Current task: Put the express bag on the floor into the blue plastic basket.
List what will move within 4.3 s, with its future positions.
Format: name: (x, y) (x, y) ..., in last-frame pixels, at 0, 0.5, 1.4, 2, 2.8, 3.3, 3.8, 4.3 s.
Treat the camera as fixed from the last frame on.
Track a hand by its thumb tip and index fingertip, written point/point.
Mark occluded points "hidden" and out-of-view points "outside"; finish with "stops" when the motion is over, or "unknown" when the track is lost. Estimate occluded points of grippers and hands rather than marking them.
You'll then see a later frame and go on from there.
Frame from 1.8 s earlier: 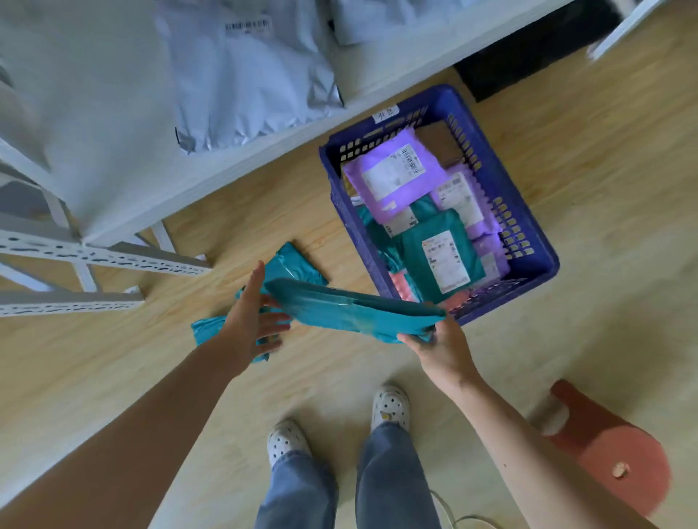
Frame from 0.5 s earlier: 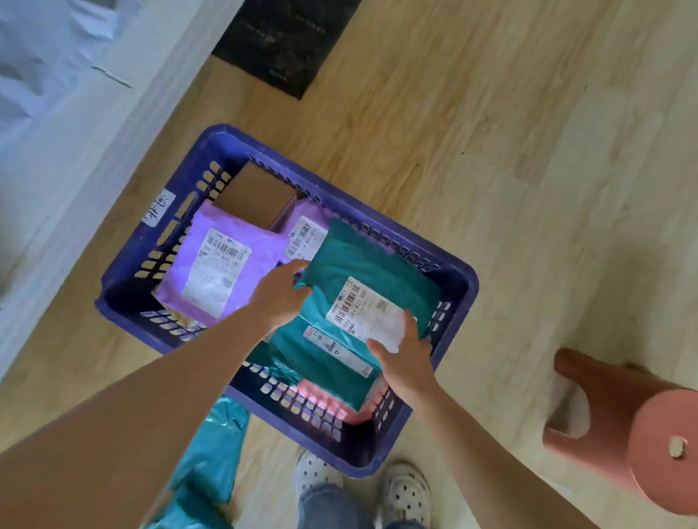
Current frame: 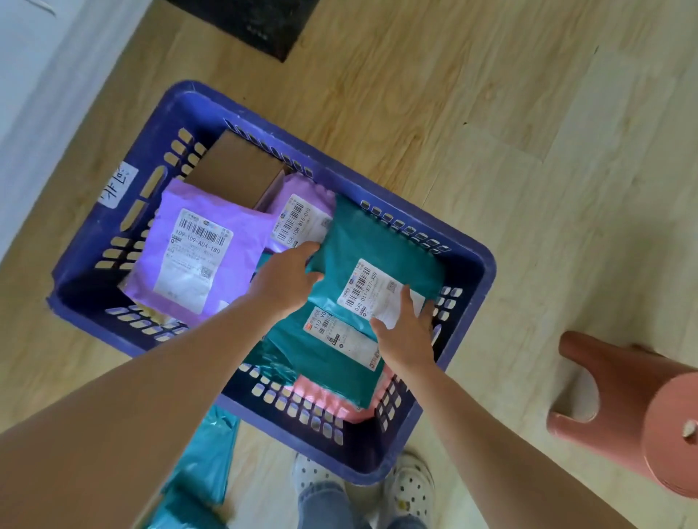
teal mailer bag with white label: (378, 273) (371, 282) (384, 304) stops
teal mailer bag with yellow-marked 20元 label: (183, 513) (183, 513) (183, 513) (183, 513) outside outside outside hidden
left hand: (323, 270)/(318, 241) (306, 324)/(293, 275) outside outside outside outside unknown
right hand: (374, 312)/(407, 279) (406, 319)/(433, 284) outside outside outside outside unknown

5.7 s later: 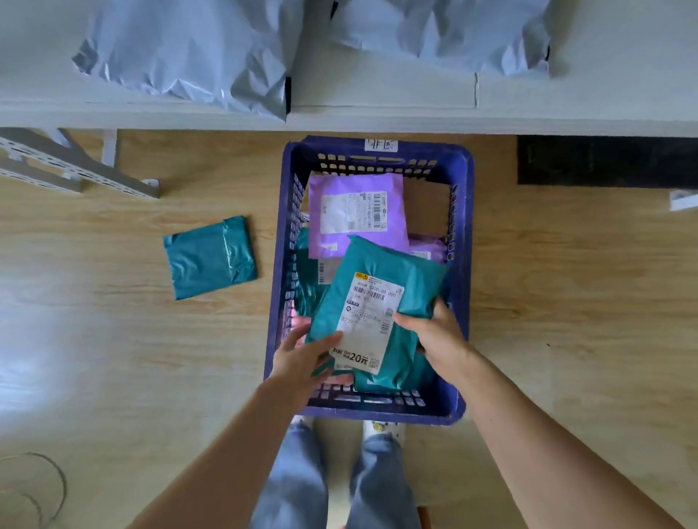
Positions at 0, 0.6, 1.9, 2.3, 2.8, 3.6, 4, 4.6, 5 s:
teal mailer bag with yellow-marked 20元 label: (376, 311) (372, 270) (372, 264) stops
large flat teal mailer bag: (209, 257) (209, 257) (209, 257) (209, 257) (209, 257) (204, 259) (180, 259) (70, 301) outside
left hand: (342, 338)/(321, 325) (351, 317)/(327, 300) outside outside (88, 249)/(121, 232) (167, 258)/(191, 247) (182, 263)/(194, 258) (90, 331)/(114, 290) outside
right hand: (390, 316)/(403, 297) (389, 289)/(417, 254) (89, 395)/(156, 359) (61, 371)/(132, 348) (144, 304)/(173, 302) (191, 276)/(194, 278) (168, 268)/(173, 276) (45, 317)/(56, 324) outside

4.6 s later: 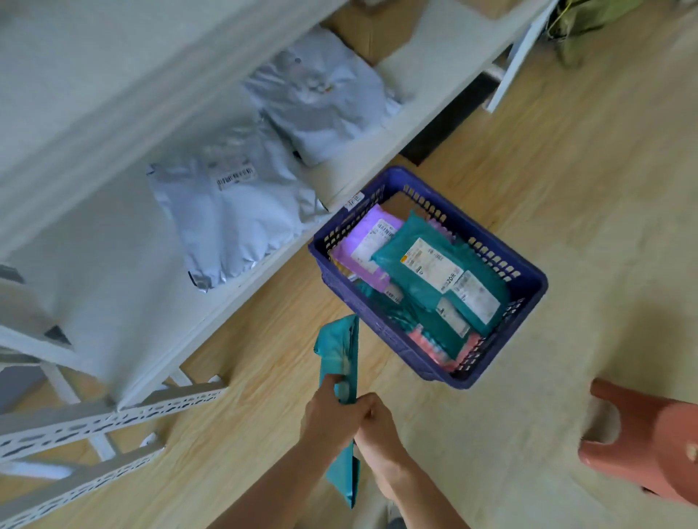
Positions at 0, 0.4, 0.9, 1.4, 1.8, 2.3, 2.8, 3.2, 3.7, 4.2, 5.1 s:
teal mailer bag with yellow-marked 20元 label: (423, 262) (423, 262) (423, 262) (423, 262) (423, 262) (423, 262) (423, 262) (423, 262) (423, 262) (416, 260) (426, 228)
large flat teal mailer bag: (341, 393) (449, 408) (510, 297) (555, 177) (591, 221) (552, 276) (501, 296) (473, 290) (472, 306) (475, 314) (479, 306)
left hand: (371, 390)/(347, 373) (417, 394)/(418, 382) (462, 300)/(461, 268) (534, 226)/(509, 208) (613, 265)/(580, 266) (509, 327)/(489, 320) (474, 326)/(455, 324) (449, 315)/(436, 307) (444, 318)/(434, 314) (442, 324)/(417, 320) (447, 314)/(441, 312)
right hand: (339, 415)/(346, 415) (441, 453)/(434, 412) (613, 350)/(602, 337) (657, 247)/(670, 224) (672, 233)/(647, 205) (603, 267)/(578, 238) (535, 278)/(521, 259) (505, 264)/(494, 247) (487, 269)/(486, 264) (447, 250)/(459, 254) (460, 210)/(457, 215)

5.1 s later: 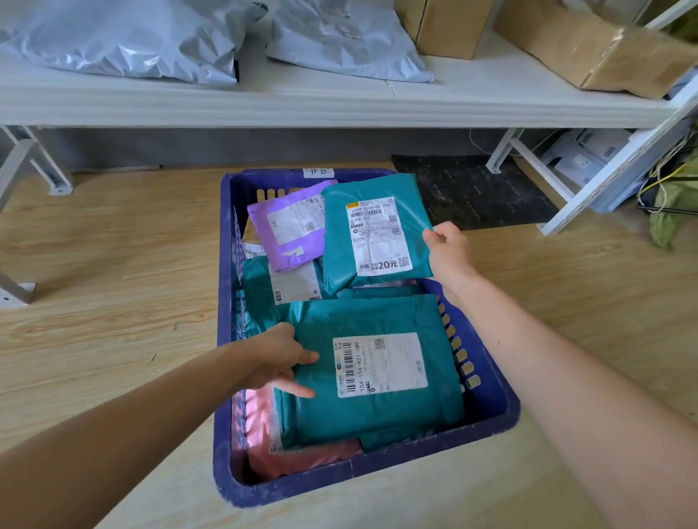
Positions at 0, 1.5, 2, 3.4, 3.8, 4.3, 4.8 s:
teal mailer bag with yellow-marked 20元 label: (374, 232) (363, 230) (343, 242) (365, 216) (337, 230) (294, 239) (295, 251)
large flat teal mailer bag: (371, 369) (380, 377) (431, 318) stops
purple mailer bag: (291, 224) (291, 224) (291, 224) (352, 370) (368, 381) stops
left hand: (320, 359)/(316, 352) (304, 343)/(338, 342) (305, 303)/(307, 320) (326, 341)/(308, 290) (284, 278)/(276, 264) (296, 241)/(286, 213) (277, 257)/(282, 208)
right hand: (429, 227)/(423, 235) (411, 230)/(404, 236) (393, 241)/(387, 246) (410, 224)/(406, 226) (380, 228)/(375, 234) (308, 233)/(314, 210) (364, 226)/(375, 237)

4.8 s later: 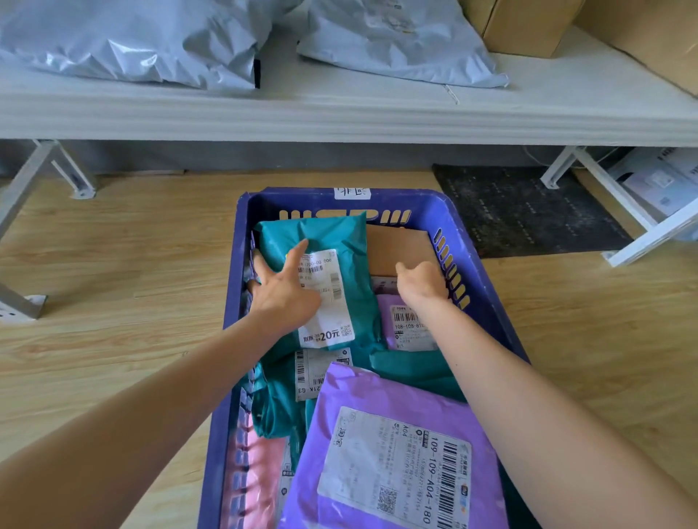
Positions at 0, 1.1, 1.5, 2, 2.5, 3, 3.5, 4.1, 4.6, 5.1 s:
teal mailer bag with yellow-marked 20元 label: (318, 284) (387, 286) (390, 280) (410, 278) (415, 276) (412, 280) (371, 271) (308, 338) (308, 352) (313, 363)
small crumpled teal mailer bag: (303, 380) (303, 380) (303, 380) (311, 360) (312, 342) (320, 251) (302, 245) (323, 242) stops
left hand: (296, 301)/(306, 238) (309, 284)/(326, 224) (312, 268)/(319, 225) (342, 326)/(332, 289) (331, 297)/(309, 294) (287, 253)/(274, 213) (296, 259)/(318, 251) (299, 229)/(305, 226) (299, 225)/(307, 219) (297, 239)/(294, 243)
right hand: (403, 262)/(415, 274) (405, 254)/(407, 250) (416, 249)/(418, 247) (450, 247)/(451, 255) (450, 251)/(443, 261) (445, 250)/(441, 258) (410, 246)/(409, 239) (333, 313)/(342, 313) (334, 335)/(338, 332) (341, 269)/(359, 284)

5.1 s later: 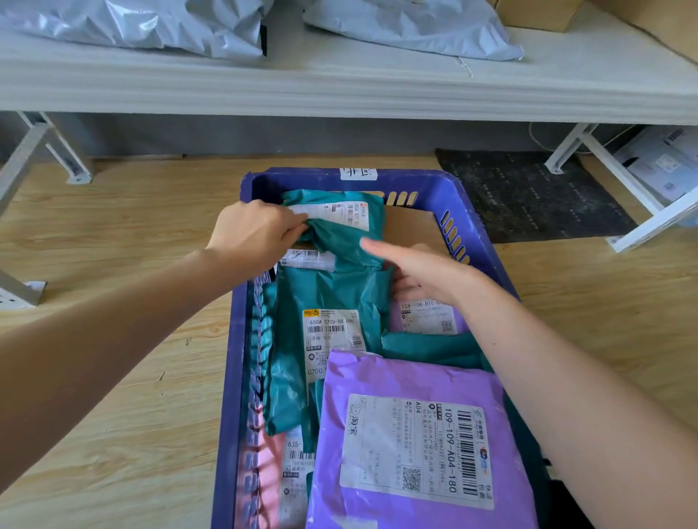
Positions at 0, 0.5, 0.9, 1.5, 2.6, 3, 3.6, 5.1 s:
purple mailer bag: (419, 447) (419, 447) (419, 447) (419, 447) (399, 348) (421, 247) (413, 266) (418, 251)
small crumpled teal mailer bag: (336, 224) (330, 228) (310, 237) stops
left hand: (305, 218)/(301, 223) (341, 260)/(326, 227) (337, 303)/(323, 247) (353, 288)/(367, 249) (341, 254)/(339, 257) (359, 268)/(351, 241) (313, 307)/(338, 252) (395, 351)/(408, 307)
right hand: (350, 249)/(366, 266) (357, 227)/(364, 196) (329, 259)/(334, 223) (404, 258)/(384, 234) (404, 275)/(411, 274) (479, 218)/(483, 202) (386, 268)/(399, 226) (413, 311)/(415, 283)

